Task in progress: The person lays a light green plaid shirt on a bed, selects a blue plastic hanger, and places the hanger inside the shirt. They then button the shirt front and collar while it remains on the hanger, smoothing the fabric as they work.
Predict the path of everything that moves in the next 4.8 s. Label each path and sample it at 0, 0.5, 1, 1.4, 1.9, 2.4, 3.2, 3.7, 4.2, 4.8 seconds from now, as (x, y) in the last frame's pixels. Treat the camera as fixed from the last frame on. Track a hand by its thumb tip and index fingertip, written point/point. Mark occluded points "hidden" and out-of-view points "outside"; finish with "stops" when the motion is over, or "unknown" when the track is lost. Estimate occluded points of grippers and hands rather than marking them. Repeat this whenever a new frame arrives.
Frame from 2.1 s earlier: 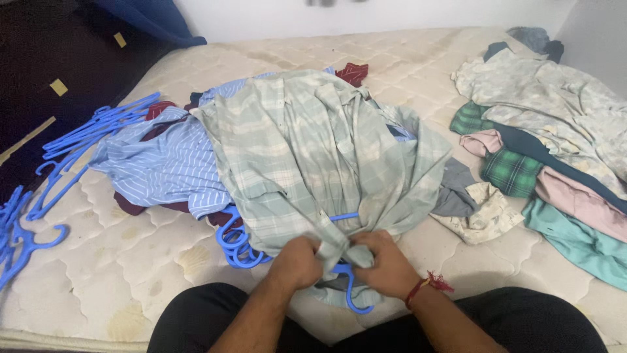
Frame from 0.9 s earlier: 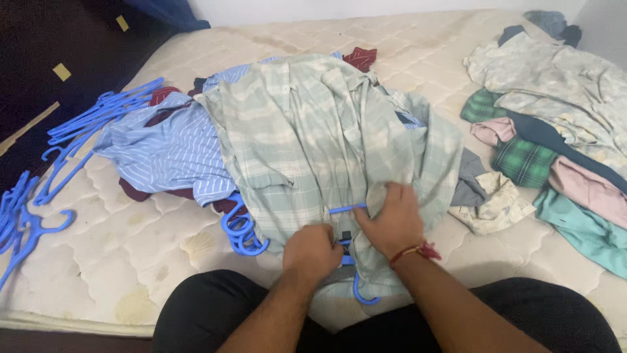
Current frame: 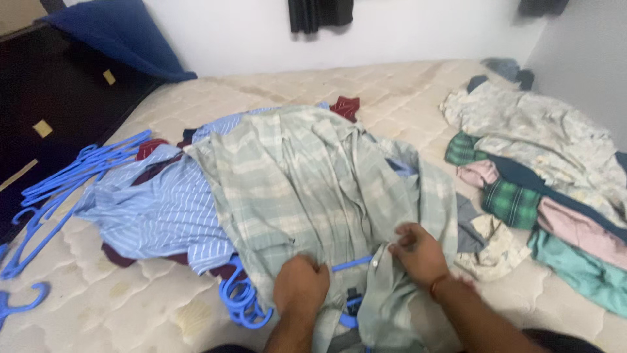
light green plaid shirt: (325, 211) (323, 210) (325, 212) (338, 220) (338, 223) (331, 214) (332, 209) stops
left hand: (326, 264)/(316, 269) (320, 259)/(315, 263) (340, 276)/(326, 277) (340, 325)/(345, 310) (349, 308)/(338, 310) (337, 291)/(317, 278) (342, 280)/(345, 272) (348, 272)/(342, 269) (345, 275)/(341, 268) (347, 279)/(346, 269)
right hand: (402, 242)/(401, 235) (384, 221)/(390, 221) (357, 270)/(358, 259) (376, 320)/(369, 304) (375, 311)/(376, 302) (349, 289)/(356, 279) (356, 273)/(356, 267) (354, 273)/(352, 269) (356, 268)/(359, 266) (354, 265)/(356, 264)

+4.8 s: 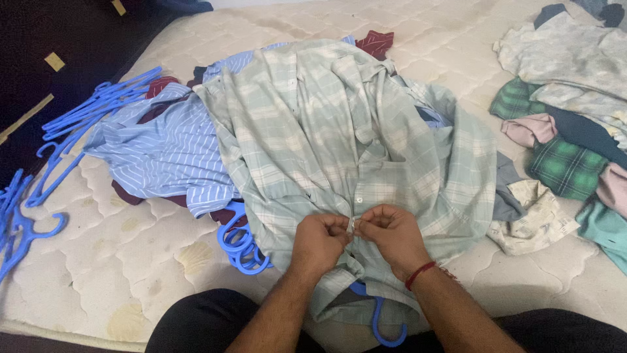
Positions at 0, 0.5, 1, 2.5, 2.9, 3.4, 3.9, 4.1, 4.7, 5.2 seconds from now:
light green plaid shirt: (346, 165) (347, 164) (345, 164) (346, 164) (344, 173) (349, 188) (352, 180) (354, 179) stops
blue plastic hanger: (360, 288) (360, 288) (360, 288) (360, 288) (364, 305) (378, 344) (370, 337) stops
left hand: (350, 236)/(351, 226) (353, 236)/(350, 219) (346, 224)/(347, 226) (346, 225)/(342, 220) (335, 262)/(337, 250) (340, 264)/(333, 262) (349, 231)/(342, 234) (348, 235)/(343, 235) (356, 229)/(345, 227) (347, 250)/(340, 248)
right hand: (359, 223)/(361, 222) (357, 220)/(362, 221) (357, 227)/(365, 225) (368, 222)/(375, 213) (384, 267)/(381, 239) (384, 279)/(393, 270) (371, 238)/(374, 237) (363, 241)/(373, 235) (363, 231)/(367, 227) (374, 220)/(373, 216)

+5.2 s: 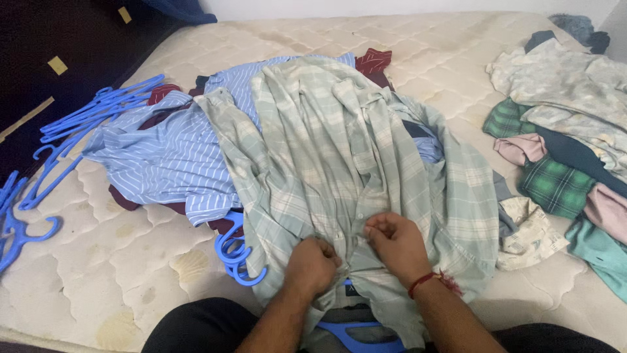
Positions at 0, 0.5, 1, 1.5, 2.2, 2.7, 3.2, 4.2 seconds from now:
left hand: (342, 259)/(335, 257) (350, 301)/(336, 293) (343, 234)/(327, 228) (339, 244)/(337, 245) (351, 240)/(346, 244) (332, 242)/(323, 250) (336, 241)/(330, 243) (356, 241)/(352, 245)
right hand: (369, 230)/(368, 225) (372, 211)/(379, 210) (359, 260)/(356, 248) (361, 244)/(360, 240) (347, 242)/(353, 225) (363, 247)/(359, 236) (356, 253)/(358, 248) (361, 238)/(357, 236)

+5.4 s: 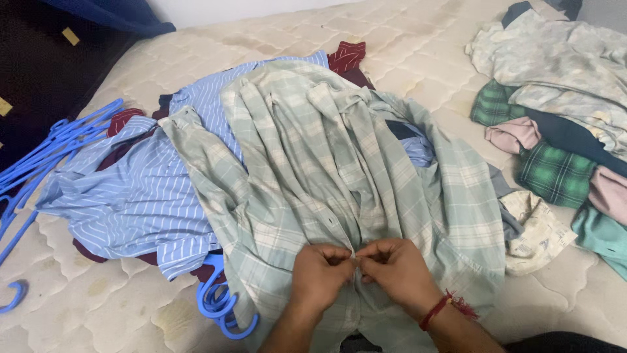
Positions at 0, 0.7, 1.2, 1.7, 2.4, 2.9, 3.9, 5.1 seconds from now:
blue plastic hanger: hidden hidden hidden hidden (385, 350) (380, 347) (416, 338) (395, 329)
left hand: (353, 262)/(353, 264) (351, 256)/(349, 256) (345, 254)/(350, 253) (272, 225)/(262, 211) (159, 231)/(183, 212) (214, 212)/(233, 200) (196, 220)/(215, 207) (80, 217)/(81, 191)
right hand: (359, 259)/(354, 259) (356, 257)/(352, 257) (361, 247)/(365, 244) (407, 232)/(429, 197) (544, 199)/(551, 208) (513, 206)/(493, 202) (507, 210)/(549, 193) (264, 304)/(238, 284)

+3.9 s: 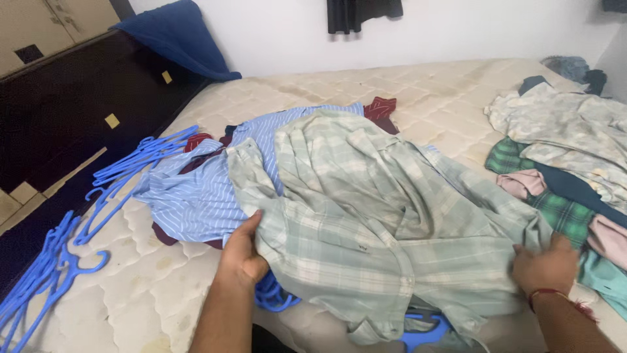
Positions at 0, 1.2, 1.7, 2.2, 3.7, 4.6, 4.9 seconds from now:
light green plaid shirt: (372, 226) (379, 220) (358, 213) (360, 216) (362, 219) (368, 224) (370, 223)
blue plastic hanger: (426, 331) (409, 318) stops
left hand: (262, 212)/(274, 207) (193, 196)/(192, 180) (111, 166)/(45, 152) (165, 219)/(137, 203) (428, 300)/(424, 257) (424, 254)/(414, 240) (308, 205)/(275, 195)
right hand: (516, 245)/(555, 234) (305, 283)/(288, 264) (305, 293)/(274, 264) (267, 303)/(254, 276) (513, 205)/(496, 206) (582, 222)/(595, 204) (449, 218)/(464, 201)

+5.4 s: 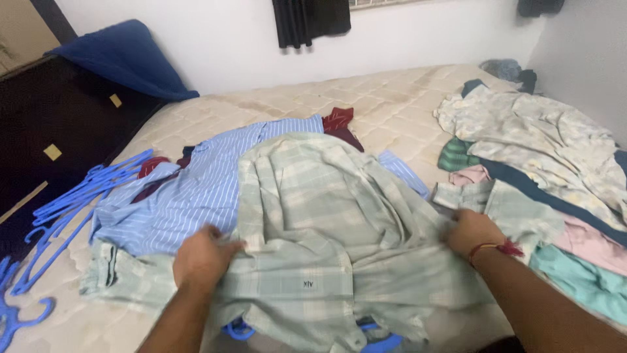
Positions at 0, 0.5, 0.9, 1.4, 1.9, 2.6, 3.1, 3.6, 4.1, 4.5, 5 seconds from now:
light green plaid shirt: (323, 240) (333, 241) (335, 246) (335, 276) (334, 263) (326, 255) (321, 247) (323, 237) stops
blue plastic hanger: (379, 340) outside (389, 334) (393, 342) outside outside outside hidden hidden hidden hidden
left hand: (243, 240)/(214, 230) outside/(318, 325) (303, 338)/(313, 317) outside (337, 295)/(339, 292) (337, 285)/(318, 275) (325, 260)/(323, 266) (328, 257)/(329, 261) (332, 255)/(334, 259) stops
right hand: (441, 235)/(457, 215) (405, 326)/(398, 310) (419, 333)/(408, 306) outside (371, 281)/(365, 273) (362, 280)/(365, 276) (349, 265)/(352, 264) (342, 259)/(339, 258) (351, 256)/(352, 251) (341, 262)/(338, 259) (343, 261)/(341, 258)

